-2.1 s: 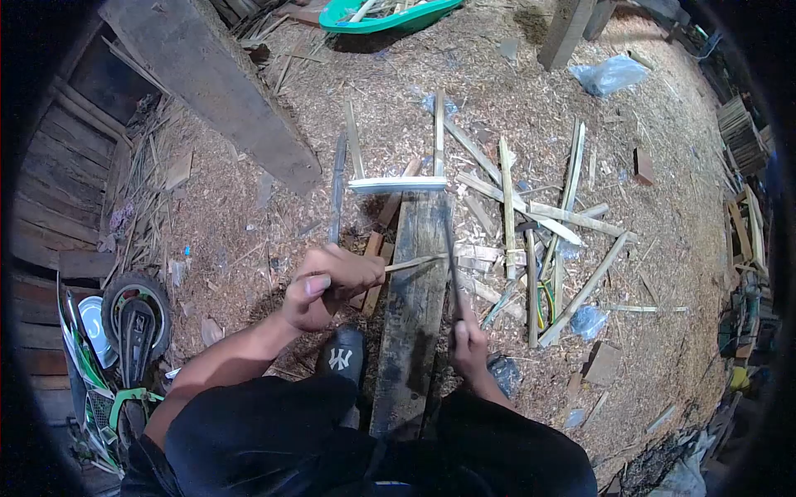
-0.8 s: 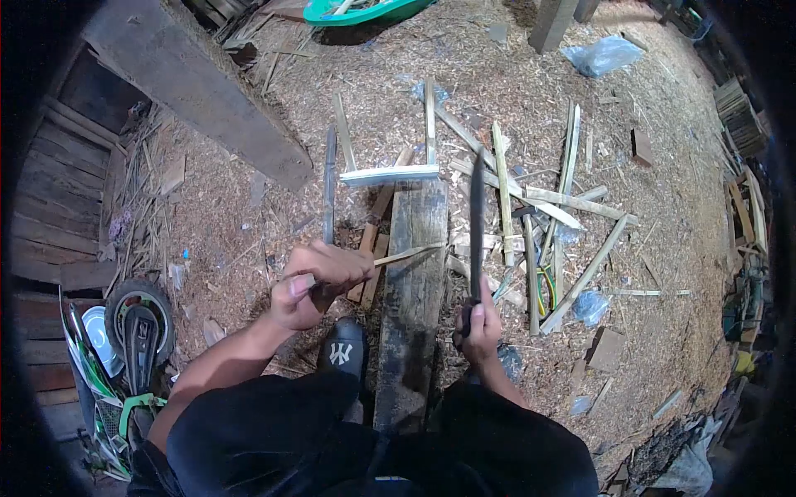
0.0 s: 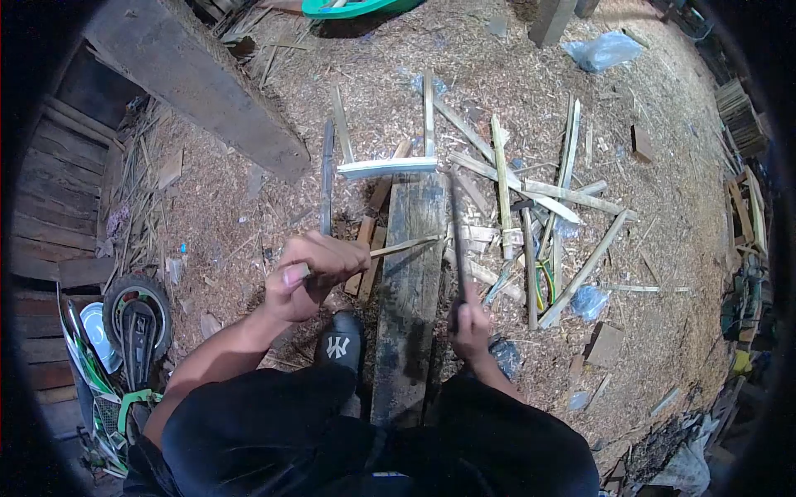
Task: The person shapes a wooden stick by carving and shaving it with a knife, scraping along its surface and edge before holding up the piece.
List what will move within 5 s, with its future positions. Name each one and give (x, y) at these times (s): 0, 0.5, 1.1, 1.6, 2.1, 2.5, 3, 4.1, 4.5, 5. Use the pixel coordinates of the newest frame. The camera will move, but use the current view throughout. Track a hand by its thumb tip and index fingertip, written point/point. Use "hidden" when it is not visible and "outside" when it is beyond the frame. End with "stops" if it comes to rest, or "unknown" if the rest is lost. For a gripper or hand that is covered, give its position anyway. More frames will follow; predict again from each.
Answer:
long dark machete knife: (459, 248) (449, 247) (443, 243) (446, 255) (447, 245) (454, 238) (465, 257) (444, 257) (445, 247) (475, 247)
left hand: (296, 274)/(312, 285) (297, 270)/(311, 284) (286, 231)/(325, 273) (279, 265)/(317, 306) (290, 264)/(310, 299) (298, 268)/(311, 301) (291, 269)/(306, 299) (273, 257)/(298, 284) stops
right hand: (468, 305)/(470, 278) (463, 299)/(462, 274) (458, 297)/(454, 302) (455, 296)/(455, 297) (460, 297)/(460, 300) (462, 295)/(462, 297) (468, 303)/(465, 304) (458, 301)/(458, 303) (462, 300)/(461, 307) (470, 308)/(460, 311)

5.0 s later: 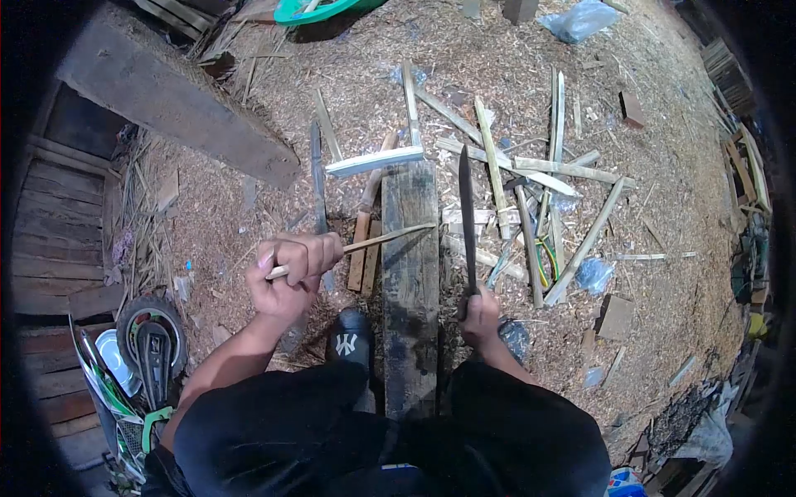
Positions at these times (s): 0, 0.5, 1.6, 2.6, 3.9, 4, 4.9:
flat pointed bamboo stick: (357, 246) (360, 248) (352, 217) (369, 251) (368, 253) (362, 244) (354, 246)
long dark machete knife: (469, 230) (443, 234) (453, 234) (459, 224) (442, 247) (441, 243) (437, 234)
left hand: (259, 258)/(291, 285) (270, 259)/(294, 287) (229, 188)/(279, 213) (272, 271)/(301, 304) (280, 277)/(303, 306) (263, 250)/(292, 286) (295, 258)/(295, 265)
right hand: (470, 291)/(462, 295) (462, 283)/(464, 290) (462, 284)/(457, 303) (460, 272)/(461, 282) (451, 283)/(456, 291) stops

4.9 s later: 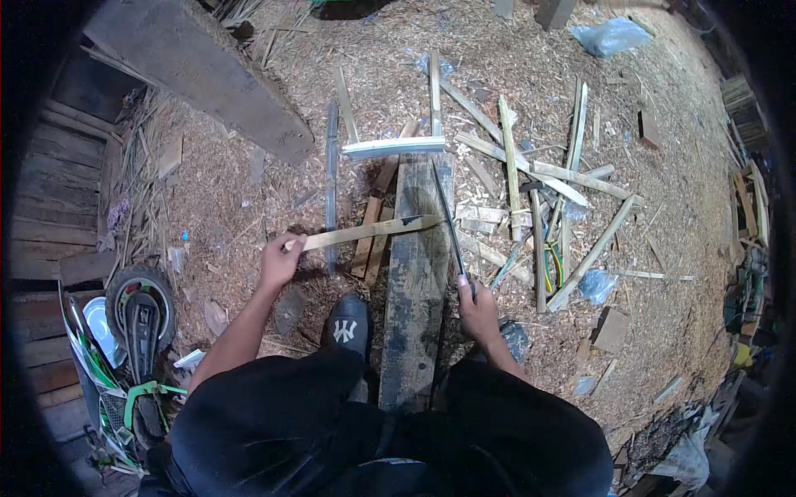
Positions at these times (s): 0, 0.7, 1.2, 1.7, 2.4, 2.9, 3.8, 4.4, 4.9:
flat pointed bamboo stick: (363, 231) (387, 251) (382, 252) (386, 261) stops
left hand: (300, 238)/(299, 245) (358, 263)/(345, 266) (346, 268)/(335, 269) (351, 276)/(339, 279) (356, 279)/(346, 282) (352, 284)/(341, 288) stops

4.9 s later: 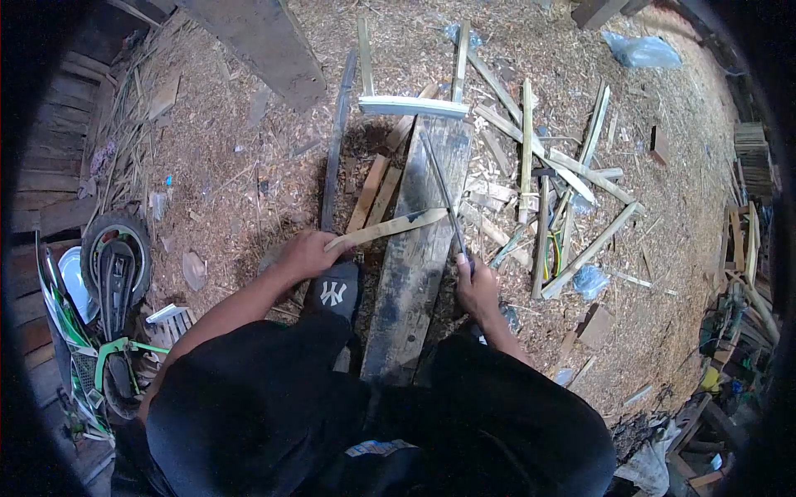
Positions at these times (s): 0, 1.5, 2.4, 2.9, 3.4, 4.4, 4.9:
long dark machete knife: (446, 203) (448, 202) (452, 202) (450, 200) (450, 204) (464, 206) (500, 189)
right hand: (463, 255)/(469, 264) (458, 255)/(463, 272) (462, 255)/(466, 269) (463, 254)/(467, 270) (461, 256)/(465, 273) (476, 253)/(472, 280) (497, 265)/(485, 272)

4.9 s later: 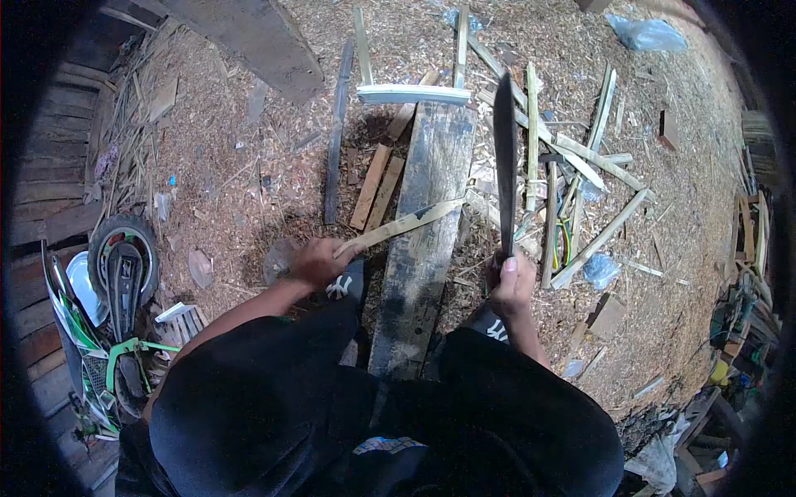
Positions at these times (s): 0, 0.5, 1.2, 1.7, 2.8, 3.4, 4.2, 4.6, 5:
long dark machete knife: (505, 176) (509, 164) (458, 195) (461, 193) (483, 179) (495, 195) (464, 195) (461, 189) (482, 181)
left hand: (359, 251)/(345, 254) (358, 251)/(346, 254) (360, 251)/(346, 261) (360, 251)/(345, 260) (358, 250)/(344, 256) (360, 254)/(348, 260) (360, 255)/(355, 244) (350, 238)/(354, 233) (345, 231)/(344, 225)
right hand: (503, 256)/(492, 262) (503, 246)/(489, 270) (473, 243)/(474, 258) (478, 242)/(478, 263) (494, 241)/(487, 263) (483, 245)/(476, 259) (475, 250)/(473, 273) (475, 244)/(475, 268) (481, 241)/(475, 261)

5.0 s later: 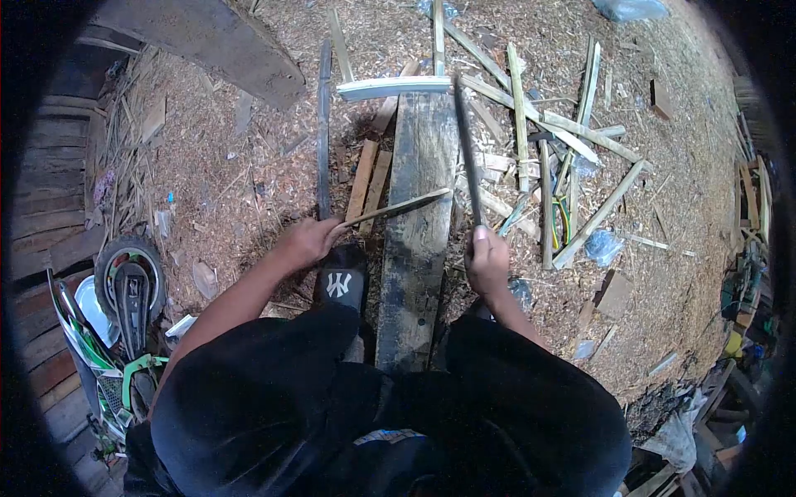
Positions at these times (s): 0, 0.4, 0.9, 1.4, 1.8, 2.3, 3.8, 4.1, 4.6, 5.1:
flat pointed bamboo stick: (392, 209) (390, 208) (390, 209) (388, 210) (389, 211) (389, 213) (381, 209) (367, 219) (367, 182) (374, 182)
long dark machete knife: (470, 165) (475, 156) (448, 181) (457, 179) (460, 173) (451, 189) (443, 180) (440, 180) (450, 177) (452, 176)
left hand: (339, 229)/(338, 223) (340, 231)/(340, 223) (341, 232)/(339, 226) (339, 233)/(338, 224) (337, 236)/(340, 225) (340, 236)/(340, 226) (334, 232)/(336, 220) (326, 262)/(351, 216) (291, 190)/(346, 178) (308, 165)/(306, 218)

